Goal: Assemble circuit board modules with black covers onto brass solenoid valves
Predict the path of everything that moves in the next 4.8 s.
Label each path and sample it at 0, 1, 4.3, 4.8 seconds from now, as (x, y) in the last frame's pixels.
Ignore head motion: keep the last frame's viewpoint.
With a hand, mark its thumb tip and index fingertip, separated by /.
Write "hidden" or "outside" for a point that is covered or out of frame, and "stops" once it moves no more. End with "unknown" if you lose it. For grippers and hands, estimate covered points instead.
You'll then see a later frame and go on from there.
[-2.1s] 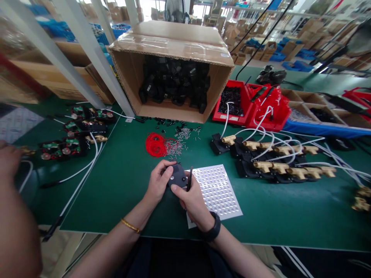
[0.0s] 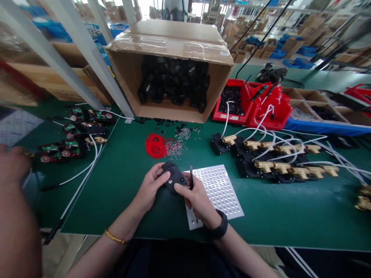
brass valve with black cover and white cable: (173, 178) (181, 183) hidden hidden
black tweezers: (191, 178) (186, 207) hidden hidden
left hand: (170, 173)/(171, 167) (138, 150)/(138, 149) unknown
right hand: (175, 186)/(178, 178) (196, 199)/(185, 191) unknown

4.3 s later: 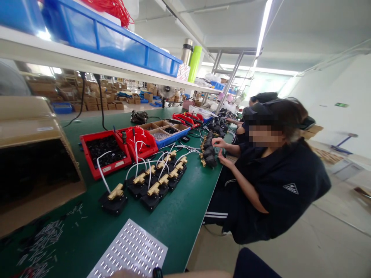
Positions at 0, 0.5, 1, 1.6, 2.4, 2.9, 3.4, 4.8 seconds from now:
brass valve with black cover and white cable: hidden hidden outside outside outside outside outside (108, 250)
black tweezers: hidden hidden hidden hidden hidden (126, 273) outside hidden

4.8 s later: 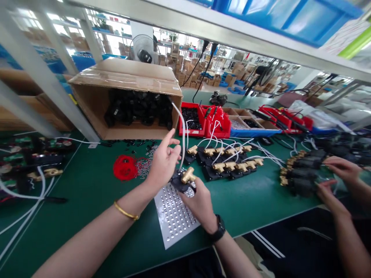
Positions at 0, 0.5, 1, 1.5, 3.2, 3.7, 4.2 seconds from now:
brass valve with black cover and white cable: (183, 181) (198, 178) (200, 174) (198, 172) (203, 172) stops
valve module with exposed green circuit board: hidden hidden hidden hidden (28, 159) (112, 200) (134, 201)
black tweezers: hidden hidden hidden hidden hidden (159, 186) (153, 207)
white sheet of silver stickers: (176, 214) (181, 211) (181, 204) stops
brass valve with black cover and white cable: (191, 154) (191, 154) (191, 154) (198, 154) stops
left hand: (178, 151)/(174, 137) (169, 229)/(177, 201) (182, 158)/(176, 152) (194, 150)/(191, 145) (61, 157)/(47, 153) (112, 213)/(101, 176) (139, 208)/(122, 187)
right hand: (183, 193)/(187, 178) (196, 186)/(205, 178) (203, 188)/(204, 170) (201, 179)/(200, 165) unknown

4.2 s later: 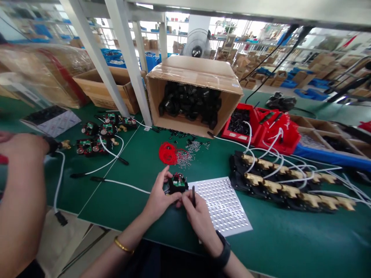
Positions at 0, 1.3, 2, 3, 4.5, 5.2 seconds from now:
valve module with exposed green circuit board: (177, 184) (177, 193) (176, 190) (175, 190) (183, 186) (179, 187)
black tweezers: (194, 196) (190, 199) (175, 144) (193, 130) (222, 152) (187, 176)
thin red rubber sealing ring: hidden hidden hidden hidden (214, 162) (183, 187)
left hand: (180, 191)/(169, 168) (185, 203)/(180, 183) (182, 204)/(170, 176) (182, 201)/(173, 179) (187, 198)/(182, 172) (188, 201)/(184, 178)
right hand: (182, 195)/(181, 203) (184, 196)/(179, 198) (177, 150)/(177, 152) (186, 135)/(186, 139) (220, 158)/(224, 161) (184, 181)/(185, 184)

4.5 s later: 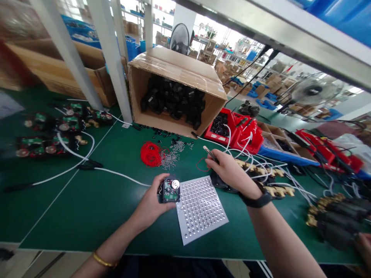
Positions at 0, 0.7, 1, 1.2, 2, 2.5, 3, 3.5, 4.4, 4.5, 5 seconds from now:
black tweezers: (210, 154) (176, 181) (180, 176) (182, 172) (170, 172) (171, 169) (183, 172) (184, 173) (180, 173) (182, 173) (185, 177)
thin red rubber sealing ring: (202, 164) (171, 194) (175, 188) (176, 181) (174, 183) (175, 182) hidden hidden hidden hidden hidden
left hand: (174, 204)/(169, 176) (175, 206)/(171, 182) (175, 207)/(171, 181) (175, 207)/(173, 182) (171, 205)/(163, 192) (172, 204)/(169, 180) (172, 203)/(170, 185) (169, 187)/(166, 175) (176, 205)/(166, 180) (176, 205)/(166, 180) (176, 206)/(172, 181)
right hand: (208, 161)/(212, 164) (172, 186)/(174, 189) (177, 181)/(180, 185) (179, 178)/(181, 182) (170, 178)/(172, 181) (170, 178)/(177, 178) (178, 179)/(181, 184) (178, 179)/(179, 181) (178, 182)/(181, 183) (181, 183)/(183, 184) (181, 184)/(183, 189)

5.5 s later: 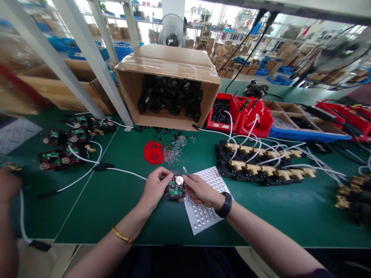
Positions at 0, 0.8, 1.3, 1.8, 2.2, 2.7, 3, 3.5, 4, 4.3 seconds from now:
black tweezers: (187, 174) (188, 181) (188, 183) (186, 184) (189, 166) (171, 149) (153, 134) (167, 130) (149, 131) (187, 159)
left hand: (175, 174)/(172, 177) (169, 179)/(173, 172) (171, 194)/(169, 170) (172, 195)/(169, 171) (173, 197)/(165, 177) (172, 199)/(169, 178) (171, 199)/(171, 179) (171, 197)/(169, 171) (171, 194)/(169, 170) (173, 194)/(170, 171)
right hand: (181, 175)/(182, 184) (182, 186)/(180, 186) (178, 193)/(177, 190) (175, 194)/(176, 186) (183, 173)/(179, 169) (164, 155)/(171, 158) (159, 140)/(157, 139) (169, 136)/(167, 136) (156, 135)/(153, 135) (174, 168)/(173, 165)

